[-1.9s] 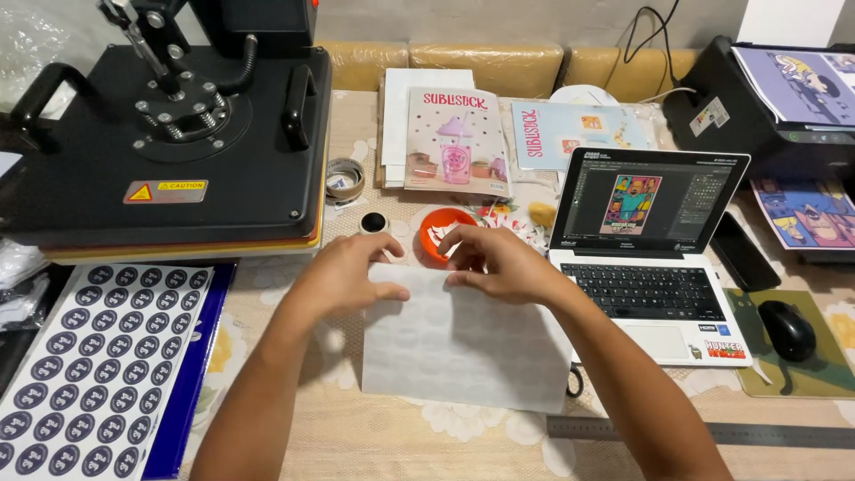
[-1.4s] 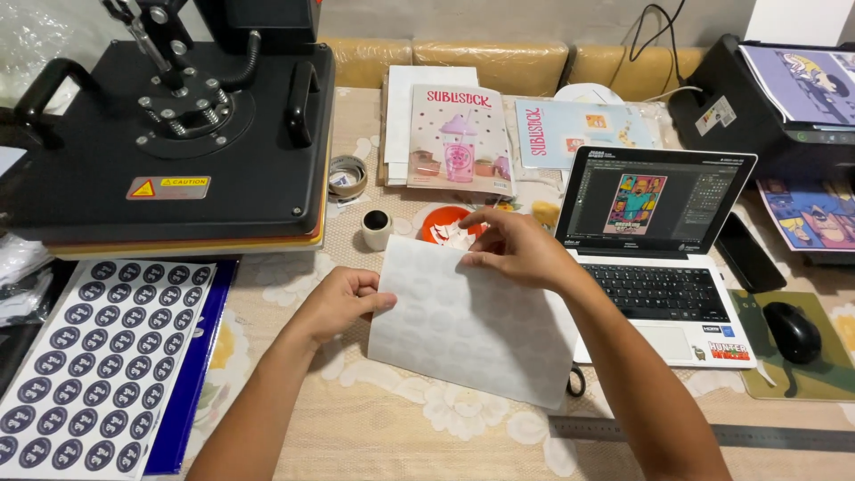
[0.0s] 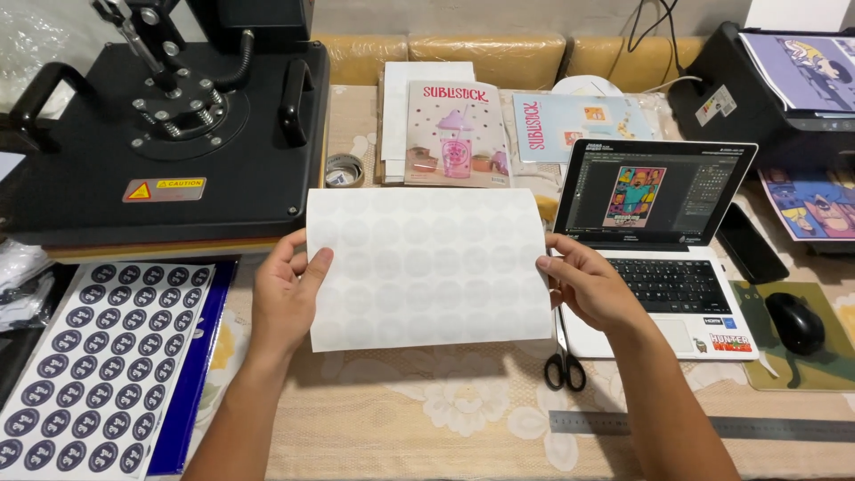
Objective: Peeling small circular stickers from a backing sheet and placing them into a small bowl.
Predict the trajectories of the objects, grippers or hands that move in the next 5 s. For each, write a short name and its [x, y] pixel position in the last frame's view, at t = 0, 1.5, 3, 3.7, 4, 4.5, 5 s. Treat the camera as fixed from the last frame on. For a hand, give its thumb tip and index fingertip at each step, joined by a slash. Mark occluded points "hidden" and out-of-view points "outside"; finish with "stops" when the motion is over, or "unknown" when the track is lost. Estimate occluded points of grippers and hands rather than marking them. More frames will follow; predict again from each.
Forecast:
white sheet with faint circles: [427, 269] [440, 359] stops
small white adhesive piece: hidden hidden hidden hidden [462, 216] [478, 235] [476, 240]
left hand: [328, 249]/[324, 232] [374, 346]/[340, 330] [432, 337]/[428, 287] [432, 338]/[428, 289] [438, 333]/[429, 290] [477, 247]/[474, 237] [467, 254]/[474, 236]
right hand: [546, 259]/[528, 247] [497, 361]/[534, 309] [462, 237]/[456, 227] [463, 230]/[455, 221] [470, 214]/[458, 212] [481, 239]/[480, 243] [488, 250]/[476, 249]

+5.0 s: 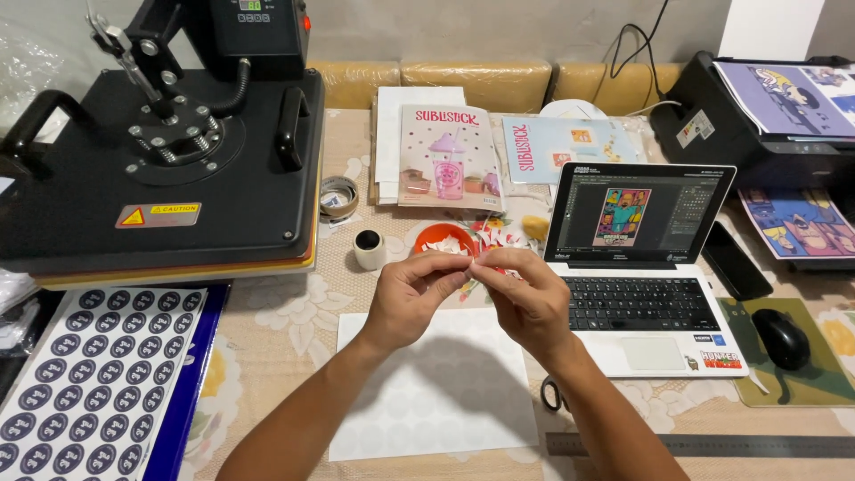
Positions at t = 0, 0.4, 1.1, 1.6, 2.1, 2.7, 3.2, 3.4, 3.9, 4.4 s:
small white adhesive piece: [472, 263] [470, 272] [472, 282] [506, 277] [514, 344] [514, 364] [528, 355] [523, 340] [464, 284] [462, 293]
small peeled backing scrap: hidden hidden hidden [467, 273] [521, 222] hidden hidden hidden hidden hidden
left hand: [463, 276]/[469, 259] [462, 280]/[462, 262] [464, 291]/[443, 276] [470, 287]/[463, 265] [503, 237]/[525, 219] [431, 355]/[426, 307] [432, 356]/[428, 307] [435, 350]/[435, 307] [449, 315]/[450, 307] [448, 311]/[452, 301]
right hand: [484, 273]/[472, 272] [479, 275]/[471, 270] [477, 286]/[471, 283] [519, 275]/[514, 272] [526, 348]/[521, 355] [526, 358]/[522, 368] [537, 346]/[530, 356] [535, 333]/[532, 337] [472, 272]/[469, 264] [472, 290]/[468, 285]

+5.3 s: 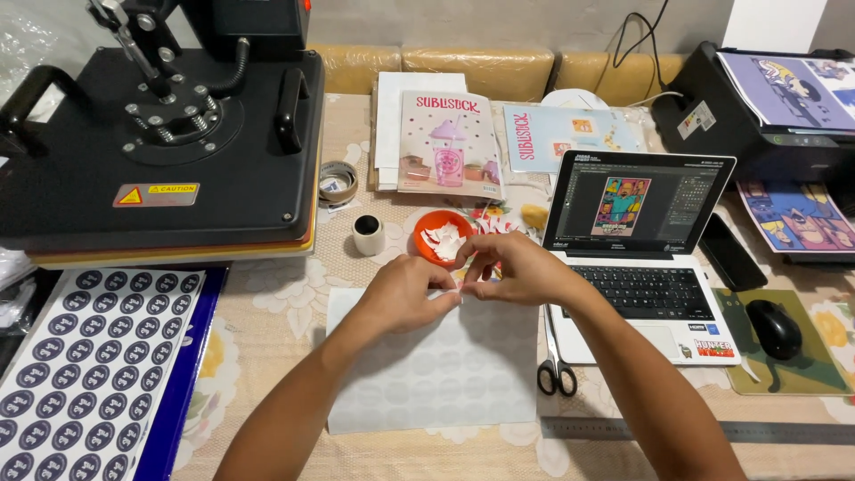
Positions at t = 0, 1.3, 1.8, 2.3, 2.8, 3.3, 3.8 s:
white sheet with faint circles: [432, 357] [423, 322] [452, 254] [458, 233] [457, 226] [451, 217] [456, 215]
left hand: [453, 300]/[457, 295] [437, 284]/[440, 280] [394, 237]/[395, 237] [380, 222]/[382, 227] [392, 228]/[389, 231] [391, 228]/[376, 182] [396, 226]/[384, 180]
right hand: [464, 293]/[456, 271] [523, 290]/[510, 253] [546, 251]/[557, 233] [513, 268]/[527, 239] [524, 250]/[534, 219] [515, 274]/[527, 232] [536, 262]/[534, 234]

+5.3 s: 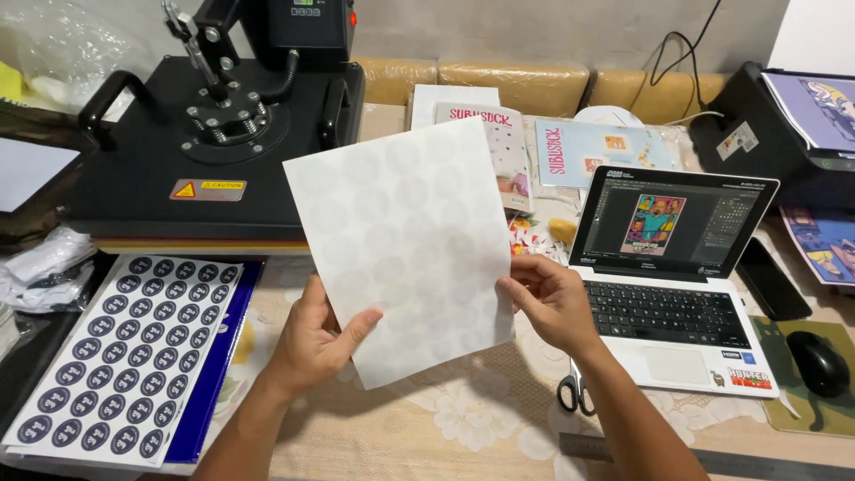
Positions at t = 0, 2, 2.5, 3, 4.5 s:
right hand: [504, 285]/[501, 263] [480, 332]/[479, 316] [480, 351]/[481, 336] [474, 348]/[475, 336] [463, 301]/[451, 300]

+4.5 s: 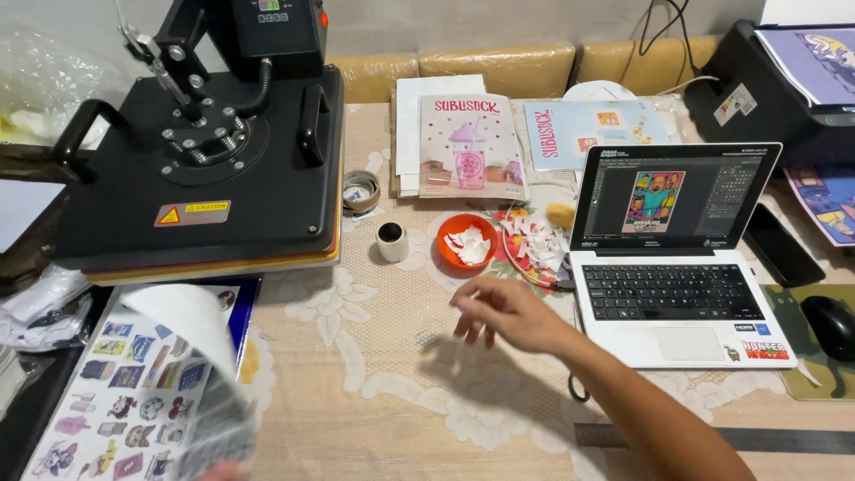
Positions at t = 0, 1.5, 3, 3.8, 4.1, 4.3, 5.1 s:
right hand: [466, 301]/[455, 301] [514, 231]/[512, 214] [485, 197]/[483, 188] [489, 189]/[493, 191] [490, 197]/[496, 195] [491, 198]/[498, 196] [514, 239]/[506, 209]

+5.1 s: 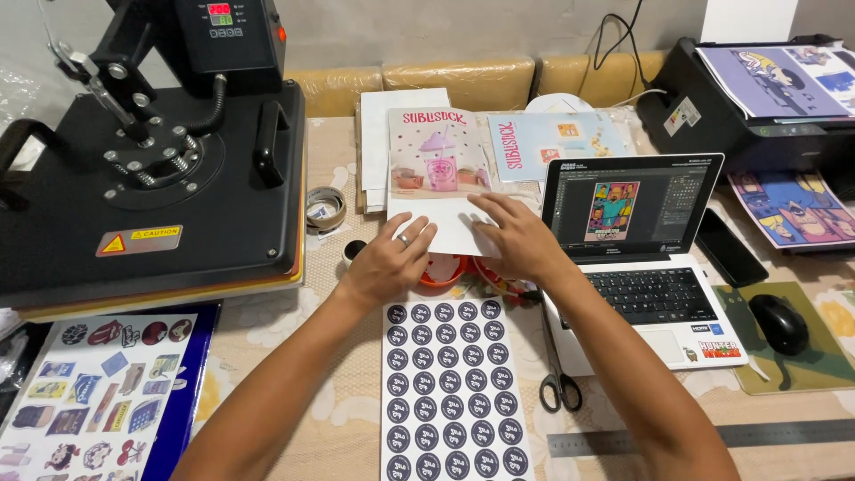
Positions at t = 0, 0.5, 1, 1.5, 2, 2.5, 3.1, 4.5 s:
white Sublistick sheet with watermarked back: [441, 224] [446, 242] [447, 263] [483, 239] [409, 265] [407, 404] [431, 415] [437, 404]
left hand: [429, 249]/[421, 254] [449, 284]/[438, 266] [457, 319]/[457, 310] [453, 197]/[447, 199] [338, 204]/[344, 211] [375, 305]/[376, 305] [427, 322]/[423, 314] [405, 366]/[385, 346]
right hand: [483, 256]/[473, 226] [483, 278]/[479, 274] [504, 316]/[499, 309] [548, 289]/[558, 260] [525, 329]/[521, 327] outside/[479, 468] [503, 324]/[502, 302] [493, 366]/[496, 338]

